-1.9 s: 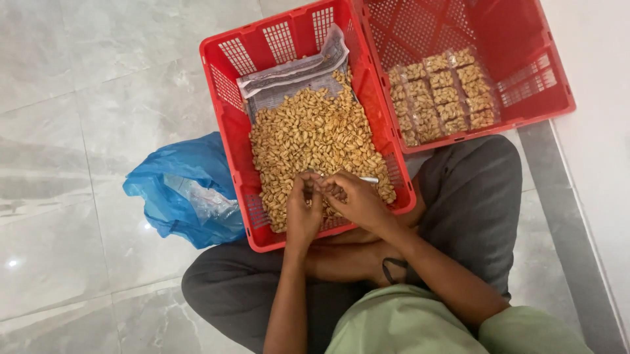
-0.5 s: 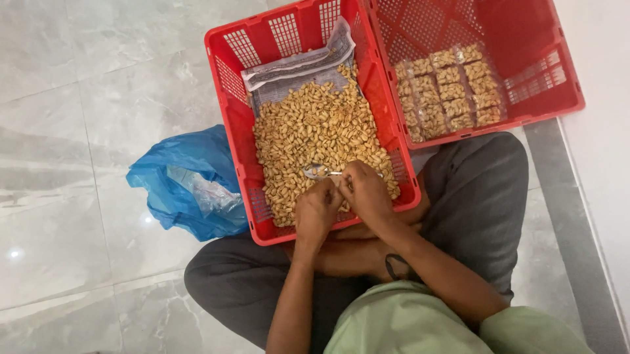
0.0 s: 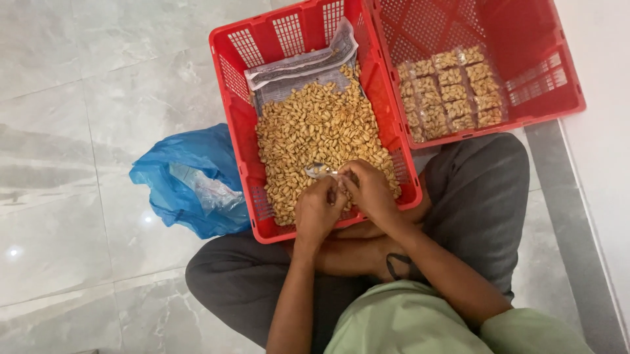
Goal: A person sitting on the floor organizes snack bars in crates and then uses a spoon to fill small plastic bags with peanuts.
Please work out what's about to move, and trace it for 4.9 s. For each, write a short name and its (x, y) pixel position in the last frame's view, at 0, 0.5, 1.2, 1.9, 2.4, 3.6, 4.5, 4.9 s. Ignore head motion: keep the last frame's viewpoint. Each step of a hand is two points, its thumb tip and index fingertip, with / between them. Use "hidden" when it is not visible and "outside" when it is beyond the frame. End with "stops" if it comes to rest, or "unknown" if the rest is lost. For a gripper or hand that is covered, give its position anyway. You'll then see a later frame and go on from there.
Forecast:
metal spoon: (343, 172) (343, 172) (343, 172) (335, 175) (335, 172) (338, 163) (328, 160) (363, 140)
small clear plastic bag: (338, 184) (340, 175) (337, 176) (308, 176) (299, 176) (306, 178) (311, 178) (311, 178)
left hand: (341, 194)/(336, 196) (342, 195)/(340, 162) (344, 187)/(340, 167) (322, 177)/(308, 158) (314, 177)/(299, 158) (323, 176)/(308, 161) (326, 176)/(314, 159) (328, 177)/(315, 159)
right hand: (342, 181)/(340, 175) (341, 178)/(344, 168) (344, 176)/(344, 161) (357, 180)/(353, 172) (360, 174)/(359, 166) (371, 168)/(366, 160) (365, 167)/(357, 157) (363, 153)/(367, 147)

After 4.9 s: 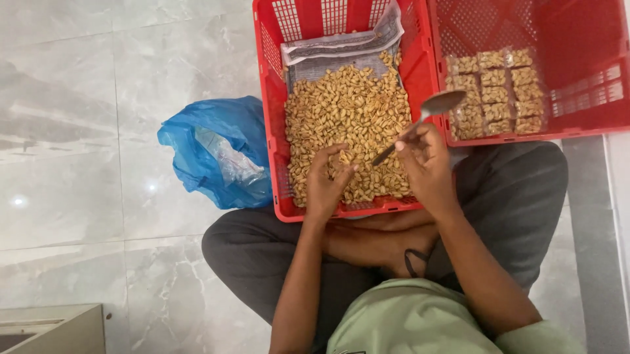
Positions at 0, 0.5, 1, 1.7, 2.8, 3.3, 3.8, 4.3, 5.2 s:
metal spoon: (419, 122) (369, 162) (365, 165) (370, 176) (363, 153) (373, 143) (380, 160) (366, 171) (369, 181)
left hand: (356, 164)/(345, 145) (359, 167)/(352, 150) (361, 174)/(357, 151) (346, 160)/(335, 142) (356, 171)/(343, 159) (358, 169)/(348, 149) (363, 175)/(357, 154) (362, 175)/(359, 154) (331, 160)/(335, 145)
right hand: (398, 143)/(402, 137) (360, 165)/(358, 159) (363, 170)/(358, 159) (384, 177)/(374, 178) (383, 166)/(378, 158) (390, 156)/(383, 153) (370, 163)/(369, 157) (362, 169)/(354, 166) (390, 190)/(380, 183)

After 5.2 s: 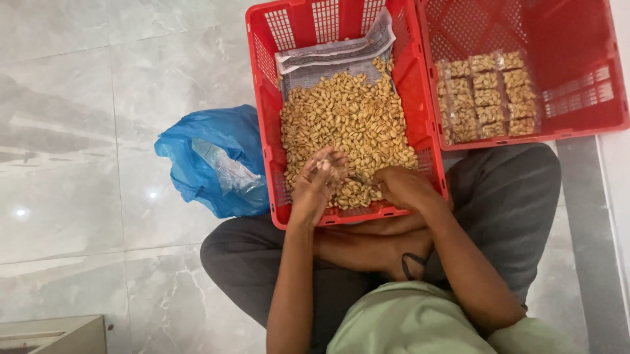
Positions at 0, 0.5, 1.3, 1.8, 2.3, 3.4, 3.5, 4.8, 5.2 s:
metal spoon: (366, 183) (370, 158) (351, 178) (343, 188) (347, 176) (368, 155) stops
small clear plastic bag: (330, 170) (339, 179) (342, 185) (342, 183) (343, 182) (332, 169) (333, 170) (341, 171) (345, 170)
left hand: (327, 163)/(332, 149) (359, 184)/(347, 179) (359, 191)/(354, 180) (354, 186)/(355, 180) (355, 186)/(354, 179) (333, 169)/(334, 146) (334, 170)/(337, 145) (339, 172)/(332, 140) (347, 173)/(341, 154)
right hand: (387, 192)/(378, 185) (387, 170)/(380, 162) (352, 179)/(344, 174) (342, 187)/(337, 180) (347, 187)/(345, 178) (377, 161)/(369, 151) (365, 161)/(362, 159) (349, 179)/(349, 167) (347, 184)/(346, 164)

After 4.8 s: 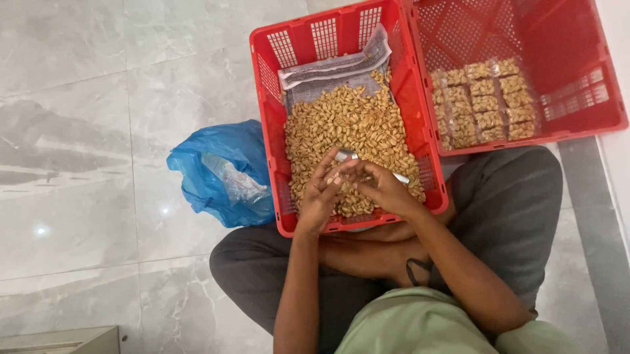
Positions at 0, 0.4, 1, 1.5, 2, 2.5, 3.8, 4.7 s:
left hand: (341, 180)/(335, 149) (350, 181)/(344, 162) (352, 180)/(349, 174) (347, 176)/(347, 171) (350, 177)/(349, 172) (350, 180)/(349, 173) (349, 179)/(346, 177) (347, 175)/(345, 171)
right hand: (353, 187)/(352, 175) (351, 192)/(349, 172) (353, 182)/(351, 168) (355, 176)/(355, 174) (353, 176)/(355, 173) (356, 171)/(358, 176) (339, 190)/(371, 206) (352, 176)/(352, 171)

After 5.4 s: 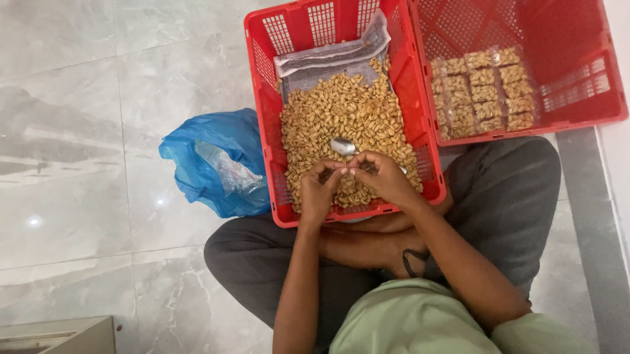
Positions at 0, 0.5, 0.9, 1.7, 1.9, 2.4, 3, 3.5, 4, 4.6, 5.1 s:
left hand: (347, 172)/(345, 168) (343, 168)/(341, 166) (342, 169)/(341, 167) (336, 167)/(339, 166) (337, 166)/(339, 163) (345, 167)/(346, 164) (344, 166)/(340, 160) (355, 173)/(347, 165) (339, 184)/(340, 156) (348, 168)/(346, 168) (338, 165)/(342, 172)
right hand: (352, 174)/(351, 169) (354, 166)/(353, 162) (354, 166)/(353, 162) (354, 162)/(354, 162) (352, 166)/(352, 161) (354, 162)/(352, 162) (346, 176)/(346, 163) (353, 164)/(351, 160) (349, 173)/(351, 142) (350, 171)/(354, 173) (345, 174)/(350, 177)

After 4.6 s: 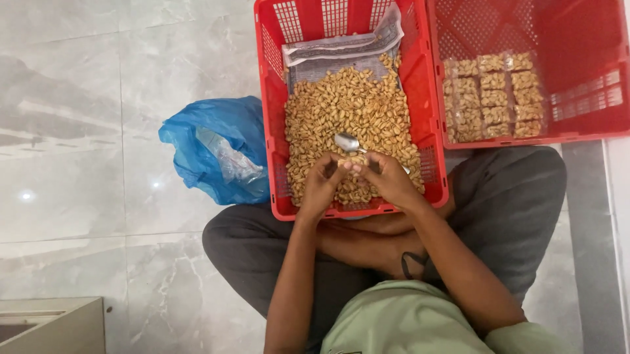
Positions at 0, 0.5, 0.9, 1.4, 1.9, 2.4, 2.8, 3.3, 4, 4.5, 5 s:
left hand: (354, 165)/(351, 165) (344, 162)/(347, 168) (342, 149)/(338, 156) (351, 168)/(346, 167) (337, 168)/(340, 143) (351, 168)/(348, 163) (353, 166)/(350, 162) (345, 174)/(352, 173) (352, 169)/(347, 166) (353, 167)/(347, 162) (346, 162)/(344, 150)
right hand: (355, 168)/(358, 170) (350, 171)/(355, 174) (353, 168)/(357, 169) (354, 163)/(356, 168) (357, 165)/(360, 145) (351, 171)/(353, 165) (355, 162)/(357, 163) (365, 154)/(359, 147) (355, 167)/(355, 160) (361, 155)/(355, 154) (358, 163)/(359, 143)

